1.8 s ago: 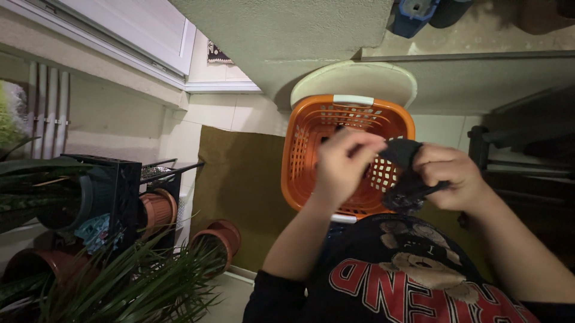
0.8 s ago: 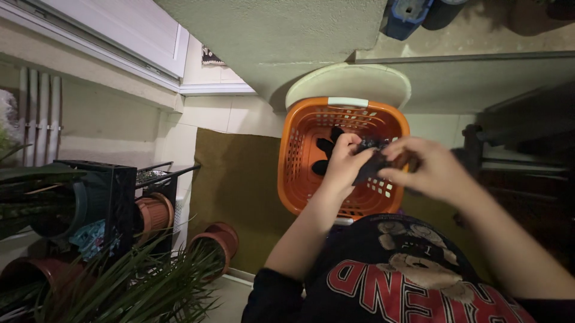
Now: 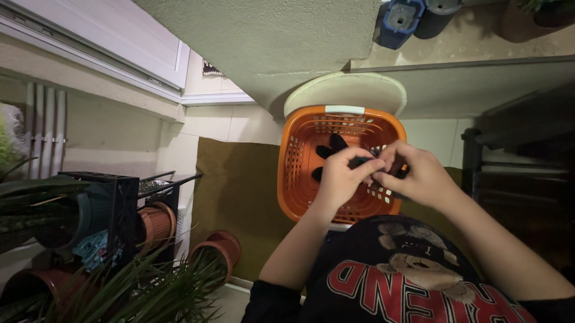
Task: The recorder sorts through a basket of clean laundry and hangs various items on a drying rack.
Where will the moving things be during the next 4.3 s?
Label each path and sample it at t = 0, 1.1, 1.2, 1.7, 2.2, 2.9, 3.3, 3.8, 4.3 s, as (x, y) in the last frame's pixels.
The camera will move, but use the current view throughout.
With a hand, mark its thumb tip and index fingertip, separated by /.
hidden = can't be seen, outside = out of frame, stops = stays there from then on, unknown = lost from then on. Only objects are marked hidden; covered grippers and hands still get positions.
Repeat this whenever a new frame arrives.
dark sock with heart pattern: (368, 165) (370, 169) (372, 164) (380, 165) (374, 169) (386, 162) (385, 160) (380, 161) (382, 166)
dark sock with heart pattern: hidden (392, 198) (390, 191) (377, 192) (421, 154) (400, 181) (394, 182) (381, 181) hidden
left hand: (380, 164)/(376, 162) (376, 175)/(370, 164) (361, 166)/(356, 157) (357, 155)/(350, 148) (361, 169)/(369, 160) (393, 174)/(386, 150) (371, 158)/(368, 151) (367, 163)/(368, 157) (384, 167)/(372, 165)
right hand: (378, 176)/(386, 164) (376, 182)/(370, 175) (378, 173)/(383, 175) (388, 149)/(386, 148) (385, 166)/(388, 153) (398, 155)/(392, 141) (405, 154)/(393, 147) (390, 167)/(397, 155) (394, 163)/(390, 155)

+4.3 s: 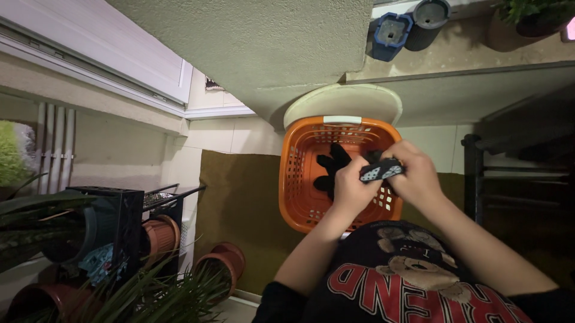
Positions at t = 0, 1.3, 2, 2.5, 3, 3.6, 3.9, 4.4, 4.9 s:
dark sock with heart pattern: (380, 170) (382, 197) (367, 170) (372, 172) (377, 168) (396, 156) (355, 158) (352, 179) (352, 174)
dark sock with heart pattern: hidden hidden (412, 200) (423, 205) (435, 191) (489, 175) (413, 184) (390, 170) (378, 153)
left hand: (382, 172)/(370, 170) (344, 211)/(390, 189) (359, 191)/(372, 153) (381, 211)/(389, 171) (333, 192)/(337, 168) (290, 160)/(290, 165) (332, 151)/(328, 146) (342, 161)/(348, 152) (367, 143)/(368, 134)
right hand: (391, 167)/(386, 159) (365, 183)/(360, 185) (406, 168)/(405, 176) (391, 183)/(388, 187) (446, 142)/(455, 161) (530, 135)/(535, 151) (413, 143)/(411, 146) (402, 159)/(411, 146) (376, 175)/(379, 145)

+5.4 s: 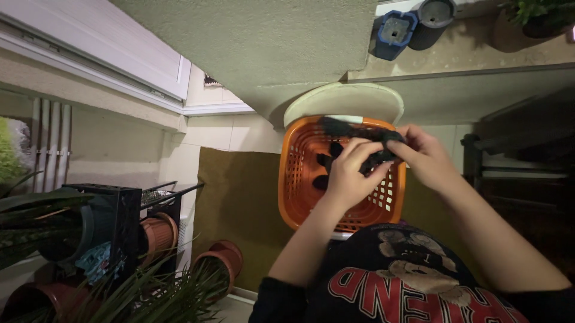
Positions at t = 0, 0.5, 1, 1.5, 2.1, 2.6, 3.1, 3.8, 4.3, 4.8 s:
dark sock with heart pattern: (368, 163) (348, 210) (356, 198) (364, 186) (369, 209) (370, 210) (372, 211) (306, 201) (359, 178) hidden
dark sock with heart pattern: (377, 139) (389, 160) (388, 162) (376, 156) (374, 173) (380, 183) (379, 176) (398, 159) (413, 174) (542, 201)
left hand: (389, 163)/(381, 146) (370, 160)/(361, 156) (391, 172)/(380, 166) (367, 160)/(358, 152) (366, 175)/(362, 174) (366, 191)/(376, 178) (362, 207)/(382, 170) (303, 180)/(302, 178) (372, 146)/(375, 144) outside
right hand: (393, 144)/(391, 141) (404, 143)/(403, 143) (405, 162)/(404, 153) (386, 182)/(394, 169) (378, 188)/(372, 181) (384, 163)/(377, 169) (408, 140)/(392, 152) (494, 134)/(490, 151) (465, 176)/(463, 169) outside

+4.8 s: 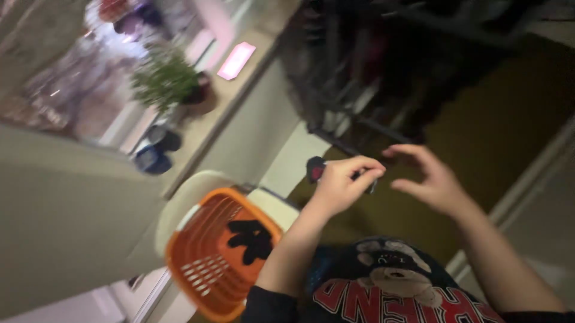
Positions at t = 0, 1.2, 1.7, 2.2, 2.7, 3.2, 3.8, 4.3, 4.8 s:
dark sock with heart pattern: (322, 170) outside outside outside hidden hidden hidden hidden hidden
left hand: (378, 172)/(380, 168) outside outside outside/(569, 32) (500, 59)/(489, 58) (456, 79)/(441, 80) (562, 140)/(542, 139) outside (498, 278)/(491, 279)
right hand: (394, 183)/(393, 150) outside outside outside (519, 53)/(504, 51) (506, 49)/(487, 51) (556, 120)/(532, 125) outside/(568, 199) (470, 252)/(454, 253)

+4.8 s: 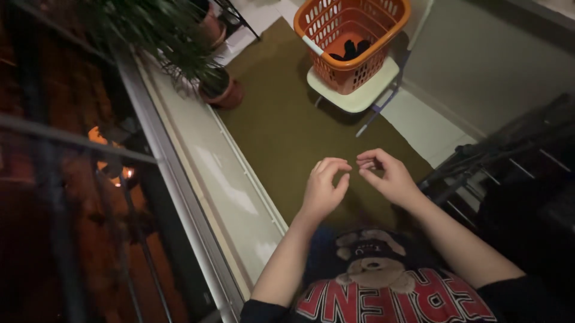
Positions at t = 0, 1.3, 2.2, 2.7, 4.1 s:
left hand: (348, 180)/(348, 172) (406, 50)/(409, 47) outside outside outside
right hand: (364, 174)/(362, 161) (432, 80)/(436, 75) outside outside outside

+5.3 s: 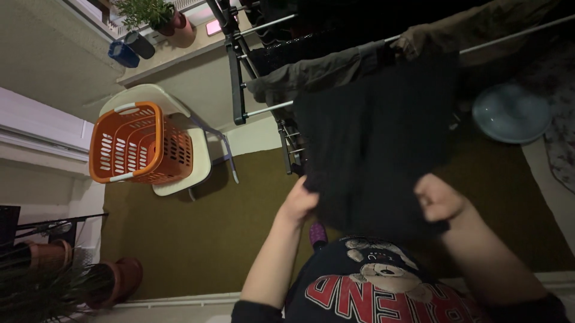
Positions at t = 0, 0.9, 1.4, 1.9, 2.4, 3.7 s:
large black garment: (376, 144) (104, 298) (144, 247) (158, 217) (170, 175) (104, 170)
left hand: (319, 200)/(333, 176) (62, 296)/(76, 270) (144, 266)/(109, 254) (167, 211)/(155, 209) (122, 243)/(120, 236) outside
right hand: (424, 217)/(415, 217) (148, 302)/(112, 305) (129, 217)/(127, 222) (139, 219)/(119, 203) (202, 125)/(182, 122) (190, 113)/(189, 112)

